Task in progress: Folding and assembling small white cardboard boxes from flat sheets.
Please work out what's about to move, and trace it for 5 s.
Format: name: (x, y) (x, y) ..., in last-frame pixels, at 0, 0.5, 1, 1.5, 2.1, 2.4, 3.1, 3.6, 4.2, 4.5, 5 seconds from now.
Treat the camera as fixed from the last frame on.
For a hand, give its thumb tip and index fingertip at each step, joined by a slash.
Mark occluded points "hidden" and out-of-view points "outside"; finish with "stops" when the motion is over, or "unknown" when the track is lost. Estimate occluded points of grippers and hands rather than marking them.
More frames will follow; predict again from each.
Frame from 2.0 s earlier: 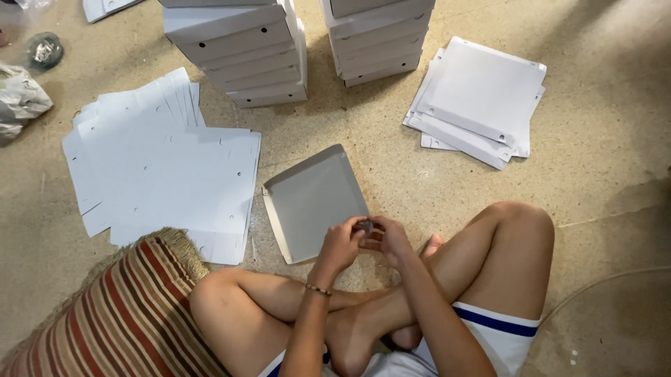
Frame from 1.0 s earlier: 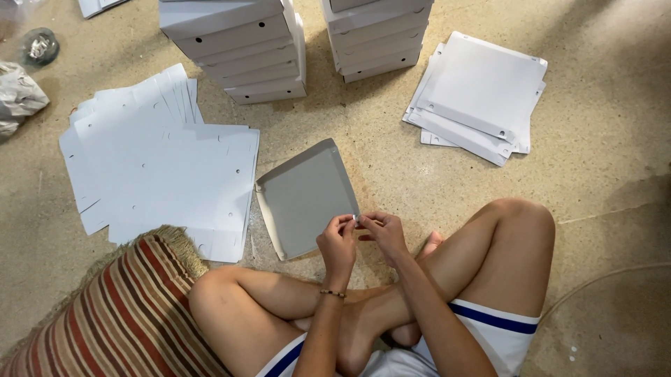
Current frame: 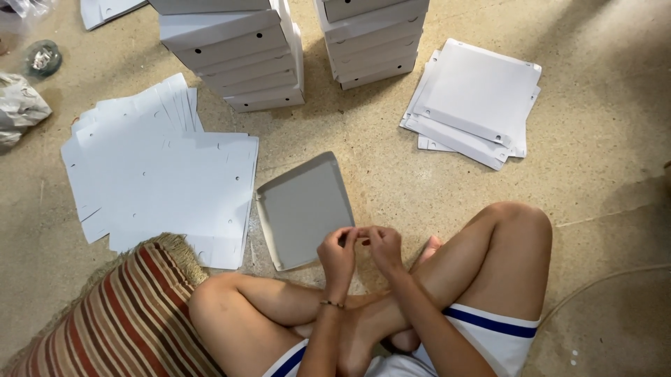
shallow white cardboard box lid: (306, 210) (306, 223) (324, 238) (318, 243) (315, 241) (315, 242) (316, 242) (321, 234) (323, 211) (337, 200) (482, 132)
left hand: (357, 228)/(356, 232) (359, 251)/(358, 261) (365, 261)/(357, 255) (368, 201)/(369, 197) (366, 216)/(356, 208) (365, 217)/(358, 208) (366, 218)/(365, 213) (370, 215)/(372, 206) (290, 236)/(270, 223) (299, 242)/(285, 223) (308, 241)/(299, 226)
right hand: (367, 231)/(357, 233) (357, 234)/(357, 234) (369, 208)/(373, 206) (369, 214)/(373, 212) (369, 212)/(366, 211) (369, 213)/(366, 212) (368, 213)/(365, 214) (373, 216)/(372, 204) (361, 222)/(370, 216) (383, 215)/(384, 206) (519, 159)/(529, 157)

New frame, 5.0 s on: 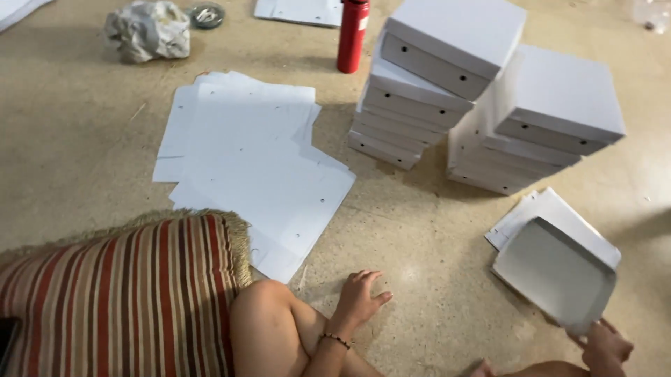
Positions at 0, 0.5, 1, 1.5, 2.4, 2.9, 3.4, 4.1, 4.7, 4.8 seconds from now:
white cardboard box base with holes: (264, 194) (264, 194) (260, 189) (284, 164) (427, 280) (433, 268) (434, 260) (423, 250) stops
left hand: (389, 293)/(380, 274) (311, 233)/(287, 196) (310, 229)/(301, 211) (264, 188)/(261, 162) (375, 331)/(391, 291) (397, 327)/(404, 323) (404, 326)/(411, 323) (413, 315)/(416, 310) (419, 322)/(430, 314) (420, 322)/(431, 315)
right hand: (592, 321)/(600, 324) (374, 224)/(385, 211) (323, 234)/(323, 221) (416, 287)/(402, 284) (488, 301)/(496, 286) (431, 343)/(444, 341) (447, 336)/(447, 332) (422, 329)/(431, 318) (421, 322)/(430, 317) (422, 323)/(431, 318)

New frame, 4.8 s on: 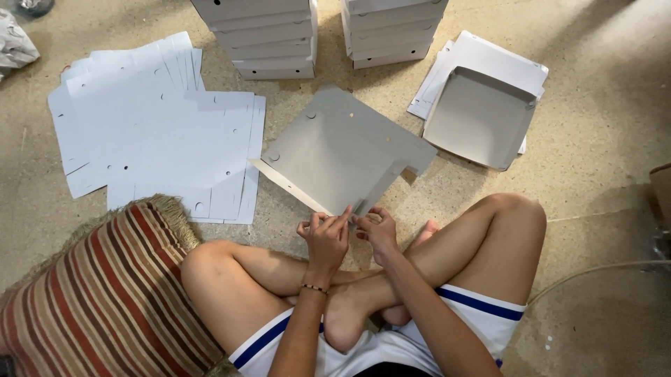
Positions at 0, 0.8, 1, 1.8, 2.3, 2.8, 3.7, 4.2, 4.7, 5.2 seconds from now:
white cardboard box base with holes: (341, 156) (341, 159) (341, 158) (338, 161) (332, 161) (334, 166) (316, 195) (314, 205) stops
left hand: (345, 219)/(352, 208) (346, 223)/(354, 211) (347, 225)/(355, 213) (348, 225)/(348, 216) (351, 227)/(349, 216) (354, 233)/(353, 230) (402, 166)/(402, 159) (366, 213)/(376, 187) (363, 218)/(377, 194) (369, 219)/(377, 198)
right hand: (355, 219)/(367, 211) (353, 219)/(366, 211) (352, 219)/(365, 212) (349, 222)/(362, 212) (353, 221)/(365, 212) (373, 210)/(375, 208) (375, 221)/(376, 216) (385, 203)/(383, 203) (384, 203)/(381, 203) (380, 206)/(382, 203)

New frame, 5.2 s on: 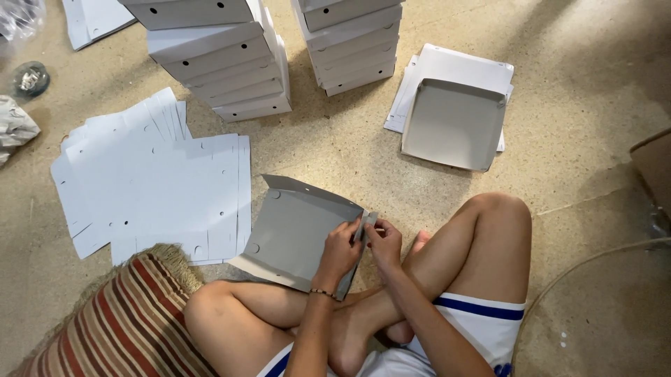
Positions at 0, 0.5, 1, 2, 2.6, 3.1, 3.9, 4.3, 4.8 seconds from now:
white cardboard box base with holes: (299, 236) (299, 235) (302, 233) (295, 237) (301, 207) (336, 206) (290, 226) (282, 230) (282, 234)
left hand: (355, 241)/(360, 219) (361, 230)/(363, 217) (361, 224)/(362, 221) (358, 225)/(355, 214) (377, 226)/(378, 210) (312, 260)/(318, 266) (321, 253)/(320, 262) (307, 258)/(311, 266) (317, 257)/(320, 268)
right hand: (365, 226)/(367, 222) (365, 225)/(366, 224) (367, 222)/(367, 225) (366, 222)/(369, 220) (389, 221)/(375, 215) (391, 215)/(400, 214) (350, 254)/(349, 259) (342, 258)/(345, 257) (330, 269)/(336, 249)

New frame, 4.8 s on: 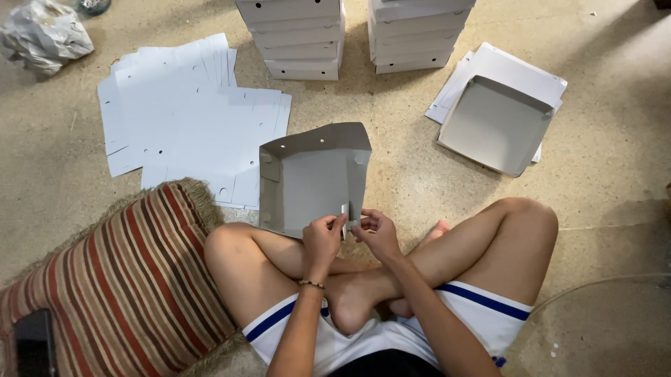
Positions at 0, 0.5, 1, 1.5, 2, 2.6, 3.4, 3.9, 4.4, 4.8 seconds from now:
white cardboard box base with holes: (313, 186) (316, 187) (325, 195) (341, 200) (334, 198) (339, 205) (351, 202) (342, 194) (319, 205) (326, 201)
left hand: (344, 213)/(344, 225) (350, 215)/(349, 225) (357, 223)/(358, 234) (358, 255)/(366, 248) (424, 162)/(397, 146) (372, 192)/(376, 170) (396, 201)/(398, 185) (389, 202)/(385, 196) (369, 214)/(370, 206) (375, 214)/(376, 207)
right hand: (351, 229)/(359, 214) (352, 232)/(360, 214) (368, 237)/(363, 220) (382, 214)/(385, 211) (388, 202)/(391, 195) (395, 199)/(394, 196) (400, 199)/(401, 196) (391, 203)/(396, 203) (384, 215)/(382, 207) (387, 215)/(389, 210)

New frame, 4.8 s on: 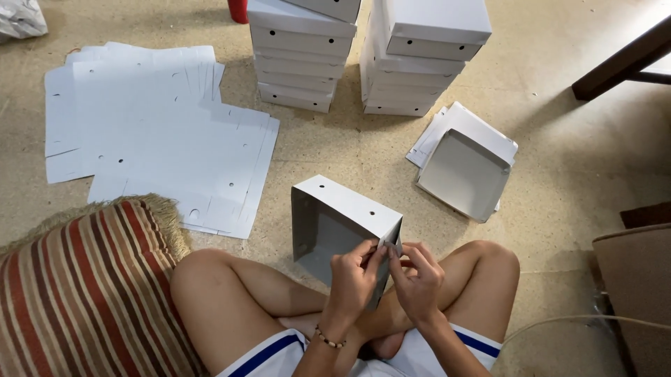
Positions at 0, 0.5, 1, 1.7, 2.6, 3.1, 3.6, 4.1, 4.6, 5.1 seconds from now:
shallow white cardboard box lid: (462, 175) (462, 175) (462, 175) (462, 175) (426, 214) (347, 228) (334, 202) stops
white cardboard box base with holes: (342, 237) (347, 232) (340, 232) (335, 191) (335, 191) (335, 191) (335, 191) (335, 191) (337, 248) (333, 249)
left hand: (384, 252)/(384, 246) (390, 266)/(392, 242) (414, 256)/(389, 224) (310, 221)/(289, 198) (335, 264)/(307, 229) (311, 249)/(293, 235) (299, 208)/(286, 203) (300, 227)/(286, 235) (297, 231)/(285, 235) (292, 234)/(284, 236)
right hand: (389, 254)/(392, 249) (393, 252)/(397, 244) (396, 251)/(382, 235) (447, 212)/(461, 191) (486, 244)/(486, 229) (382, 241)/(397, 222) (362, 206)/(380, 200) (375, 231)/(376, 241) stops

